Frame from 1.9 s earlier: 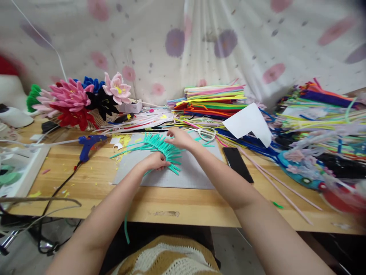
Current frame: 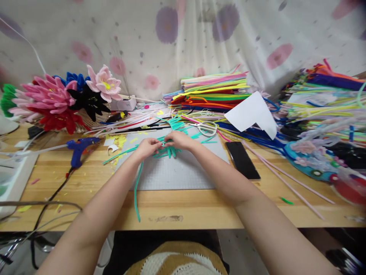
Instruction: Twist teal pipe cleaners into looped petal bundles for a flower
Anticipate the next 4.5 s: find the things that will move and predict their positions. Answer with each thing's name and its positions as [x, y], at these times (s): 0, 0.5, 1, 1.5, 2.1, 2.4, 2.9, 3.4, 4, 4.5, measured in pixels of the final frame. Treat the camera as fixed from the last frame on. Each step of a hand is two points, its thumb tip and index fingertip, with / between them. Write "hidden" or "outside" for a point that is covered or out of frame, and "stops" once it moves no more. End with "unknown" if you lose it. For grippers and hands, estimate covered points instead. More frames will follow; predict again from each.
left hand: [164, 144]/[163, 145] [161, 150]/[160, 150] [160, 146]/[160, 148] [165, 146]/[162, 149] [166, 150]/[167, 151] [167, 151]/[170, 151] [168, 148]/[170, 144] [169, 148]/[170, 146] stops
right hand: [165, 146]/[164, 144] [164, 147]/[164, 147] [163, 145]/[162, 145] [187, 147]/[185, 146] [199, 158]/[195, 155] [193, 159]/[193, 159] [180, 154]/[178, 155] [178, 152]/[175, 150] [181, 153]/[177, 150] [175, 152]/[174, 154]

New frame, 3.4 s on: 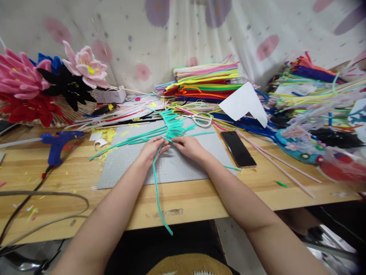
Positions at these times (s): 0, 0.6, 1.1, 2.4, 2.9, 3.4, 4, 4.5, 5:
left hand: [164, 140]/[165, 137] [165, 140]/[165, 136] [167, 140]/[164, 139] [166, 143]/[164, 143] [166, 143]/[166, 144] [169, 144]/[167, 146] stops

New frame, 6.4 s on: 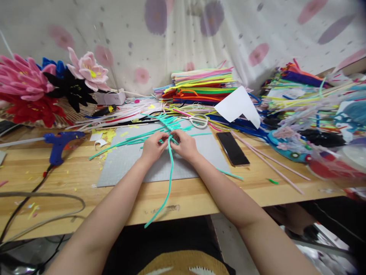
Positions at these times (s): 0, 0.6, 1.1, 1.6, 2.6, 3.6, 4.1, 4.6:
left hand: [167, 140]/[169, 138] [167, 140]/[170, 138] [173, 139]/[171, 138] [173, 140]/[172, 140] [169, 143]/[170, 146] [168, 143]/[170, 146] [167, 143]/[166, 144] [169, 144]/[169, 149]
right hand: [170, 141]/[169, 135] [172, 138]/[169, 137] [172, 138]/[170, 139] [173, 139]/[172, 142] [171, 144]/[170, 147] [170, 145]/[170, 149] [170, 145]/[168, 145] [171, 147]/[166, 144]

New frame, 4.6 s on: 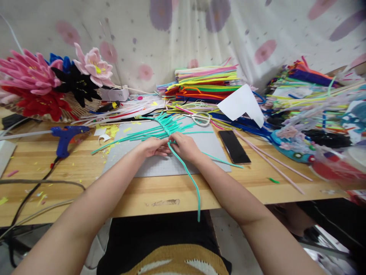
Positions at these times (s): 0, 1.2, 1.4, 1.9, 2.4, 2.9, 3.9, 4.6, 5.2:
teal pipe cleaner looped petal bundle: [169, 125] [157, 127] [159, 128] [158, 128] [158, 128] [157, 128] [159, 127] [161, 129] [162, 129]
left hand: [171, 141]/[171, 146] [154, 134]/[152, 138] [156, 135]/[153, 139] [155, 135]/[153, 139] [156, 136]/[153, 140] [155, 135]/[153, 139] [160, 143]/[158, 137] [157, 136]/[155, 137] [156, 135]/[155, 138]
right hand: [173, 144]/[168, 140] [168, 139]/[168, 141] [170, 139]/[169, 141] [169, 139]/[169, 142] [169, 139]/[169, 141] [168, 136]/[165, 141] unknown

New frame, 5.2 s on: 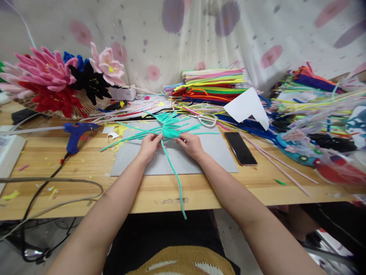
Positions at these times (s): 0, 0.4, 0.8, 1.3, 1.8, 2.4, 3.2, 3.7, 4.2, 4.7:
left hand: [165, 133]/[163, 137] [163, 132]/[160, 137] [164, 134]/[161, 138] [164, 135]/[160, 140] [167, 137]/[162, 142] [166, 130]/[164, 139] [161, 135]/[163, 133] [159, 128]/[158, 130] [161, 122]/[161, 122] [167, 127]/[166, 130]
right hand: [175, 139]/[177, 144] [174, 142]/[176, 143] [173, 142]/[174, 141] [174, 142]/[177, 143] [163, 141]/[161, 137] [165, 139]/[164, 136] [164, 136]/[164, 134] [161, 129]/[162, 126] [165, 121]/[164, 119] [169, 127]/[167, 126]

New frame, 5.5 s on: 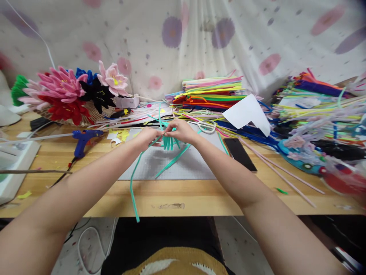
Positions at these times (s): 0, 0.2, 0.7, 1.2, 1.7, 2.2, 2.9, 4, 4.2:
teal pipe cleaner looped petal bundle: [170, 138] [170, 138] [169, 137] [166, 133] [170, 126] [164, 110] [171, 131] [165, 129] [168, 128]
left hand: [166, 133]/[164, 135] [166, 132]/[162, 131] [162, 132]/[160, 133] [159, 131]/[157, 134] [163, 123]/[159, 124] [158, 117]/[155, 118] [163, 129]/[164, 136] [162, 136]/[160, 137] [164, 138]/[162, 135]
right hand: [166, 134]/[165, 133] [166, 134]/[165, 133] [164, 132]/[163, 131] [161, 129]/[160, 128] [171, 113]/[171, 107] [163, 131]/[164, 134] [170, 146]/[174, 146] [175, 137]/[178, 138] [175, 137]/[179, 138]

